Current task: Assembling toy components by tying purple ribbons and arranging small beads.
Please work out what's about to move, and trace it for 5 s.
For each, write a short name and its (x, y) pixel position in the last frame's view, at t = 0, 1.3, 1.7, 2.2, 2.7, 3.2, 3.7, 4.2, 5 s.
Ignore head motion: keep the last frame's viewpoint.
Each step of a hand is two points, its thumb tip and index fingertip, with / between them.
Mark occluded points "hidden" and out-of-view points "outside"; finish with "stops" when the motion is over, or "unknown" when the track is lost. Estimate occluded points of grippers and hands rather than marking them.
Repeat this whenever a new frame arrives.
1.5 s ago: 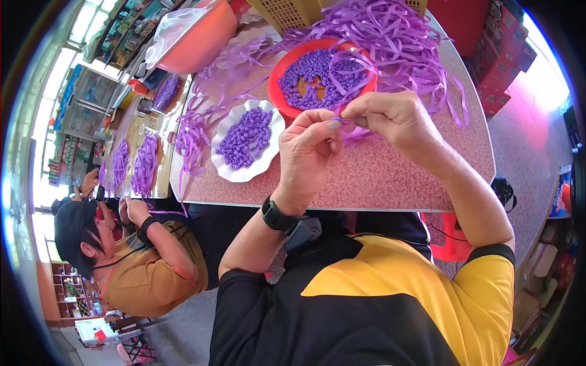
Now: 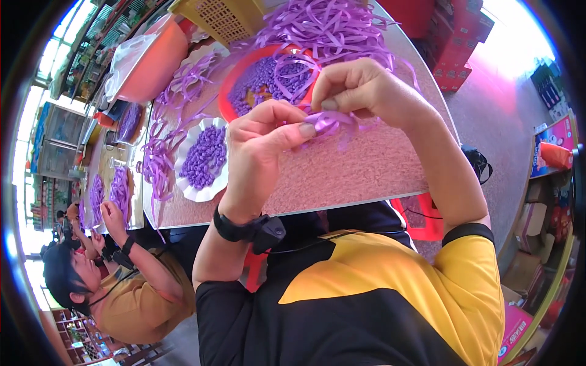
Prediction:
thin metal needle: hidden hidden (295, 106) (300, 114) (300, 114) (305, 116) (304, 119) (341, 73) (397, 14)
purple satin ribbon: (331, 123) (278, 150) (302, 138) (317, 140) (317, 141) (315, 148) (314, 149) (313, 151) (318, 83)
left hand: (306, 128)/(306, 126) (202, 127)/(211, 116) (259, 122)/(264, 118) (282, 122)/(289, 119) (283, 123)/(289, 121) (289, 123)/(291, 122) (288, 126)/(289, 125) (299, 127)/(302, 123) (275, 119)/(279, 124)
right hand: (326, 101)/(320, 103) (337, 163)/(332, 160) (322, 101)/(306, 99) (318, 109)/(306, 104) (320, 108)/(306, 104) (323, 110)/(312, 105) (324, 111)/(320, 107) (326, 117)/(313, 113) (410, 23)/(406, 19)

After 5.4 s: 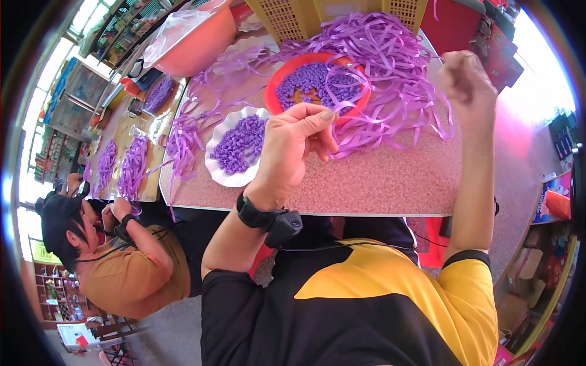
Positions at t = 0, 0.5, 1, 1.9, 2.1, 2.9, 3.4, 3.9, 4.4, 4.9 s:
thin metal needle: (438, 58) (397, 78) (383, 83) (375, 89) (365, 97) (363, 104) (363, 108) (364, 111) (368, 102) (360, 113)
small purple bead: hidden hidden hidden hidden (335, 88) (355, 101) (355, 103) (359, 109) hidden hidden
left hand: (329, 110)/(336, 119) (197, 18)/(194, 19) (308, 105)/(306, 97) (312, 80)/(317, 82) (325, 86)/(335, 85) (347, 100)/(352, 93) (351, 105)/(349, 99) (357, 111)/(353, 104) (315, 141)/(315, 136) (244, 156)/(242, 152)
right hand: (463, 64)/(454, 59) (401, 85)/(399, 85) (396, 91)/(392, 90) (391, 99)/(384, 97) (378, 103)/(373, 102) (373, 109)/(368, 108) (371, 113)/(367, 110) (369, 113)/(364, 109) (378, 104)/(372, 103) (370, 114)/(367, 112)

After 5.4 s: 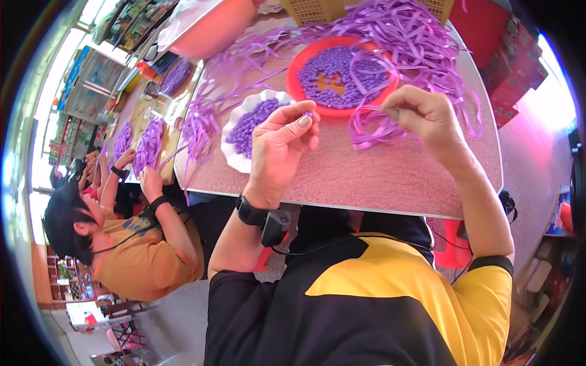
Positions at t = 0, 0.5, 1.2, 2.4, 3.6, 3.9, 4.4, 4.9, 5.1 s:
thin metal needle: (374, 109) (373, 107) (384, 96) (426, 56) (380, 95) (399, 78) (374, 93) (371, 96) (370, 96)
purple satin ribbon: hidden hidden hidden (406, 117) (363, 140) stops
small purple bead: (309, 113) (360, 107) (368, 97) hidden hidden hidden hidden hidden hidden
left hand: (304, 117)/(311, 104) (349, 110)/(357, 99) (362, 102)/(367, 93) (398, 110)/(397, 106) (330, 77)/(346, 82) (346, 84)/(355, 79) (355, 93)/(361, 95) (349, 97)/(358, 98) (349, 97)/(357, 98)
right hand: (398, 114)/(387, 109) (394, 114)/(385, 107) (401, 103)/(388, 88) (437, 66)/(427, 53) (392, 105)/(389, 100) (410, 91)/(405, 83) (395, 99)/(382, 90) stops

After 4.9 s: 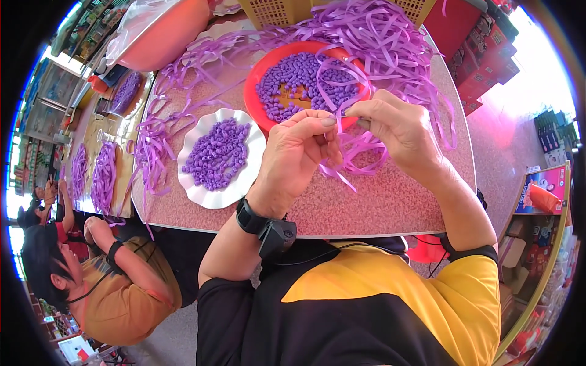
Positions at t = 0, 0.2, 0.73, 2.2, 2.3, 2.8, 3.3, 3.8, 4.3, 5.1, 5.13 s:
thin metal needle: (344, 115) (344, 116) (344, 117) (349, 123) (349, 125) (371, 119) (357, 128) hidden hidden (470, 68) (459, 65)
purple satin ribbon: (335, 163) (334, 163) (336, 165) (341, 167) (341, 168) (343, 168) (347, 174) stops
left hand: (320, 119)/(330, 120) (320, 119)/(329, 120) (320, 120)/(327, 120) (325, 125)/(332, 126) (327, 125)/(334, 126) (332, 126)/(333, 130) (336, 130)/(337, 133) (345, 130)/(350, 129) (349, 132)/(350, 139) (319, 113)/(327, 119) (319, 111)/(328, 118)
right hand: (368, 119)/(354, 111) (368, 119)/(355, 112) (373, 121)/(359, 113) (374, 127)/(364, 116) (375, 128)/(363, 118) (389, 119)/(384, 107) (379, 129)/(370, 113) (376, 136)/(373, 129) (380, 136)/(376, 130) (470, 69)/(464, 64) (468, 72)/(463, 66)

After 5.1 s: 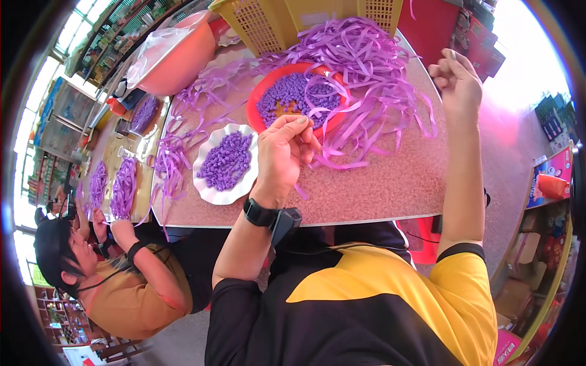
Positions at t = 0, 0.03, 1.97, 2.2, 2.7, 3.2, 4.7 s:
thin metal needle: (430, 57) (418, 56) (348, 103) (348, 102) (346, 104) (336, 115) (335, 134)
purple satin ribbon: (319, 157) (319, 157) (245, 98) stops
small purple bead: hidden hidden hidden hidden hidden (324, 119) (326, 134)
left hand: (301, 117)/(309, 122) (300, 116)/(310, 121) (295, 113)/(293, 108) (292, 112)/(289, 107) (298, 125)/(297, 118) (323, 123)/(318, 114) (334, 137)/(325, 129)
right hand: (431, 57)/(425, 55) (427, 61)/(422, 56) (367, 106)/(358, 103) (367, 105)/(359, 102) (367, 105)/(359, 104) (357, 116)/(349, 114) (349, 133)/(344, 131)

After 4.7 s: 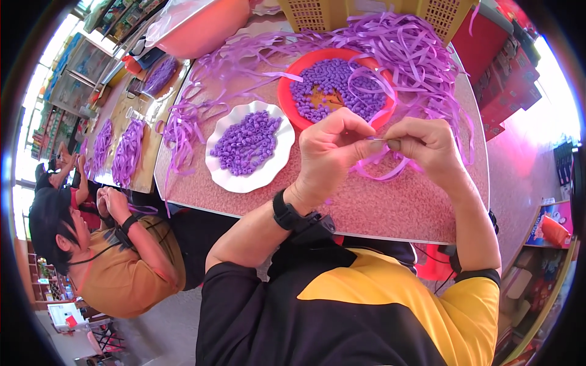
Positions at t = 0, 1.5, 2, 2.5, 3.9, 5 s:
thin metal needle: (378, 140) (376, 132) (375, 134) (376, 136) (357, 135) (424, 83)
left hand: (379, 145)/(371, 133) (271, 144)/(269, 143) (267, 139)/(264, 138) (267, 147)/(268, 143) (334, 131)/(346, 129) (359, 103)/(363, 100)
right hand: (394, 142)/(389, 139) (394, 136)/(389, 132) (396, 138)/(390, 134) (394, 139)/(389, 134) (390, 146)/(375, 133) (436, 102)/(424, 95)

